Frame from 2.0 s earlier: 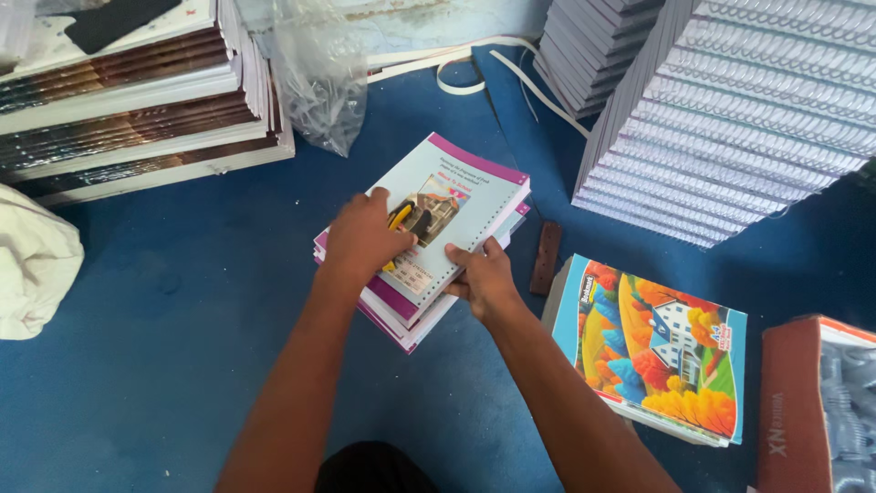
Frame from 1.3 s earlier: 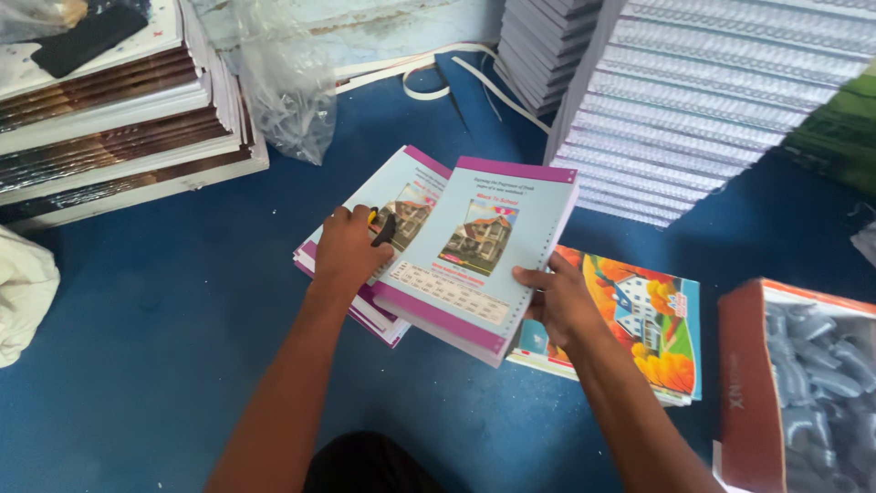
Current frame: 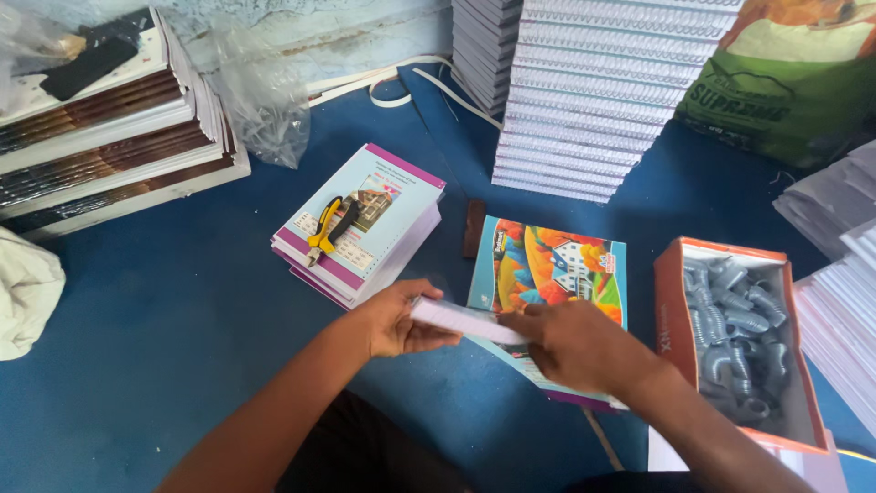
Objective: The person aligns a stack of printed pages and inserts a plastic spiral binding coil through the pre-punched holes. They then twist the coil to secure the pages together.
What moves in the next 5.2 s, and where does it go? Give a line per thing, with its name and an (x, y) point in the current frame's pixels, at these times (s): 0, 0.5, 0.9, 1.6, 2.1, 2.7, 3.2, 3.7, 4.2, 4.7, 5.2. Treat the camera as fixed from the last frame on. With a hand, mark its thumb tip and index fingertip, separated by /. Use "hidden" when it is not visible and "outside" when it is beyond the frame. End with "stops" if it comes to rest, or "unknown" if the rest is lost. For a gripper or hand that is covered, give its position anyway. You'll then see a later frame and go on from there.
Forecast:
stack of punched pages with purple-edged house cover: (500, 340) (478, 329) (491, 303) (519, 298) (533, 313) (531, 328) (529, 324) (529, 325) (526, 320) (530, 324) (521, 327)
left hand: (437, 290)/(448, 316) (447, 297)/(450, 297) (473, 277)/(480, 266) (464, 277)/(472, 262) (459, 320)/(460, 299) (457, 335)/(449, 302) (459, 326)/(451, 293) (460, 331)/(444, 292) (459, 320)/(450, 301) (461, 320)/(457, 301) (462, 322)/(459, 301)
right hand: (530, 345)/(500, 319) (542, 383)/(511, 333) (554, 326)/(540, 314) (590, 312)/(575, 295) (586, 342)/(589, 323) (602, 354)/(603, 323) (597, 348)/(596, 322) (598, 345)/(601, 315) (583, 338)/(594, 316) (595, 341)/(612, 309) (515, 331)/(512, 281)

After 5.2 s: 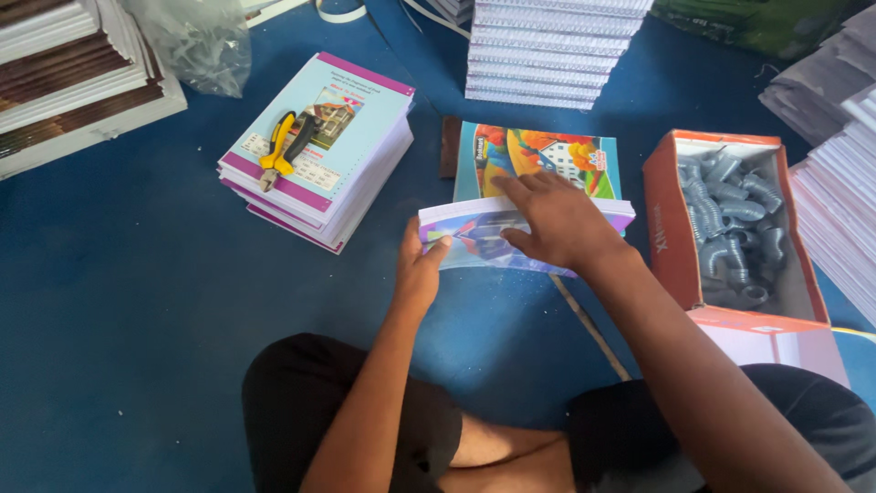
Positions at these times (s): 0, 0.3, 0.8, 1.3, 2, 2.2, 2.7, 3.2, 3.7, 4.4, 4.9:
stack of punched pages with purple-edged house cover: (513, 233) (513, 238) (513, 223) (552, 235) (544, 239) (546, 241) (543, 232) (537, 203) (554, 193) (543, 198) (546, 195)
left hand: (449, 239)/(443, 218) (447, 238)/(436, 217) (456, 242)/(454, 223) (485, 246)/(476, 226) (489, 244)/(468, 212) (489, 246)/(472, 220) (487, 233)/(475, 214) (506, 223)/(491, 208) (537, 227)/(518, 220) (537, 228)/(519, 223) (543, 236)/(540, 238)
right hand: (508, 233)/(502, 179) (506, 222)/(501, 207) (559, 218)/(551, 199) (592, 256)/(600, 229) (574, 260)/(585, 231) (573, 257)/(582, 232) (572, 245)/(585, 218) (568, 173)/(575, 138) (539, 159)/(525, 126) (528, 167)/(507, 121) (531, 163)/(523, 158)

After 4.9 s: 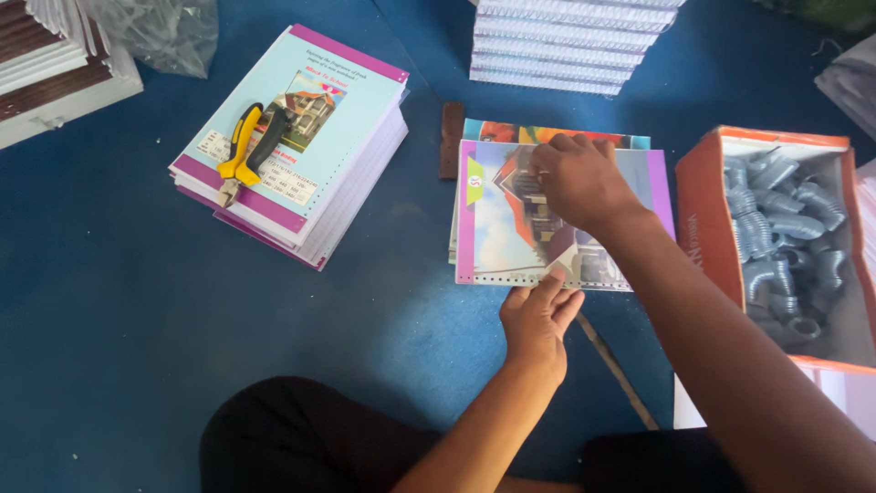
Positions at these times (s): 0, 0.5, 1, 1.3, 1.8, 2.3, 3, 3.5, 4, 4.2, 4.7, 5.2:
left hand: (559, 272)/(555, 269) (562, 265)/(557, 260) (555, 269)/(550, 259) (515, 267)/(521, 263) (457, 272)/(461, 267) (457, 270)/(460, 268) (434, 261)/(447, 263) (376, 233)/(376, 237) (258, 196)/(239, 180) (377, 236)/(375, 219) (485, 295)/(476, 252) (478, 276)/(462, 245)
right hand: (548, 177)/(538, 171) (526, 182)/(534, 155) (567, 243)/(577, 208) (579, 244)/(591, 206) (571, 244)/(586, 207) (573, 243)/(585, 212) (689, 211)/(730, 183) (585, 258)/(606, 205) (583, 263)/(600, 211) (582, 263)/(600, 212) (595, 254)/(624, 200) (762, 236)/(784, 227)

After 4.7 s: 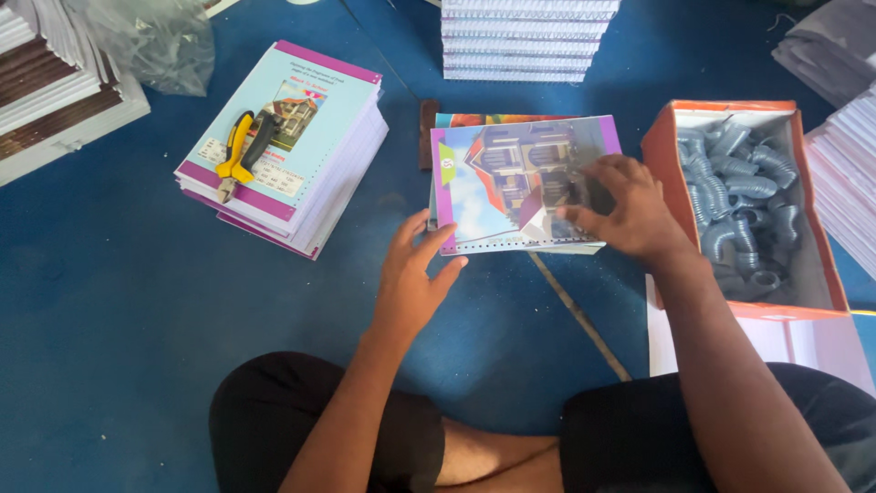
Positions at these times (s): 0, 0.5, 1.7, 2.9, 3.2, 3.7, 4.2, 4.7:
clear plastic spiral coil: hidden hidden (640, 208) (599, 228) stops
left hand: (463, 262)/(451, 224) (454, 244)/(439, 218) (437, 230)/(418, 211) (454, 247)/(456, 248) (455, 246)/(458, 249) (455, 246)/(459, 248) (454, 246)/(458, 249) (447, 239)/(455, 246)
right hand: (562, 221)/(586, 171) (725, 199)/(747, 190) (667, 199)/(657, 185) (593, 235)/(595, 208) (590, 237)/(593, 210) (592, 237)/(595, 212) (587, 239)/(592, 216) (593, 234)/(596, 208)

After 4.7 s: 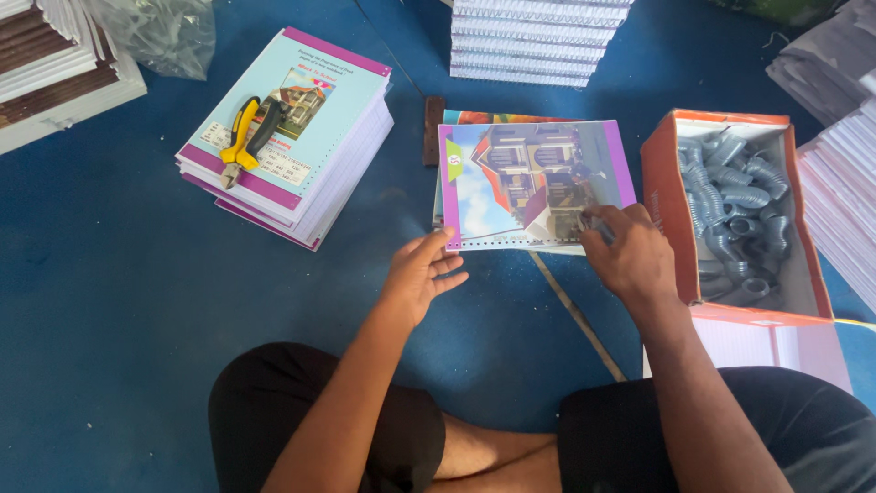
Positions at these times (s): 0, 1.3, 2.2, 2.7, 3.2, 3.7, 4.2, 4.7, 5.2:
clear plastic spiral coil: (597, 226) (499, 264) (488, 263) (489, 266) (499, 249) (515, 260) (472, 212) (469, 235) (507, 210)
left hand: (448, 231)/(454, 239) (491, 258)/(502, 266) (506, 277)/(508, 252) (506, 282)/(505, 257) (471, 261)/(469, 244) (462, 275)/(464, 285) (239, 223)/(244, 224) (148, 256)/(148, 253) (384, 214)/(386, 222)
right hand: (591, 232)/(593, 208) (523, 279)/(513, 265) (521, 275)/(512, 278) (524, 273)/(518, 273) (594, 231)/(586, 242) (627, 209)/(619, 221) (707, 208)/(707, 220) (778, 221)/(780, 228) (670, 195)/(667, 209)

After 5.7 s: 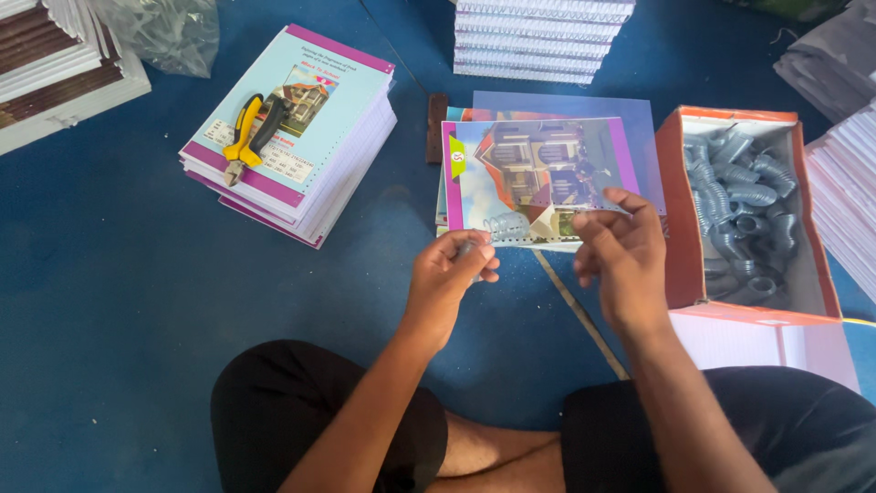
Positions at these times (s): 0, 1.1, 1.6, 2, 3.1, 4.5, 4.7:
clear plastic spiral coil: (513, 230) (505, 253) (520, 239) (531, 238) (440, 204) (468, 222) (476, 251)
left hand: (485, 249)/(489, 243) (506, 268)/(516, 262) (499, 258)/(485, 245) (480, 259)/(483, 256) (91, 249)/(104, 236) (365, 219)/(369, 229) (412, 241)/(421, 251)
right hand: (584, 218)/(601, 195) (535, 255)/(531, 242) (547, 246)/(544, 247) (588, 228)/(584, 235) (777, 186)/(770, 192) (601, 214)/(594, 220) (551, 246)/(543, 246)

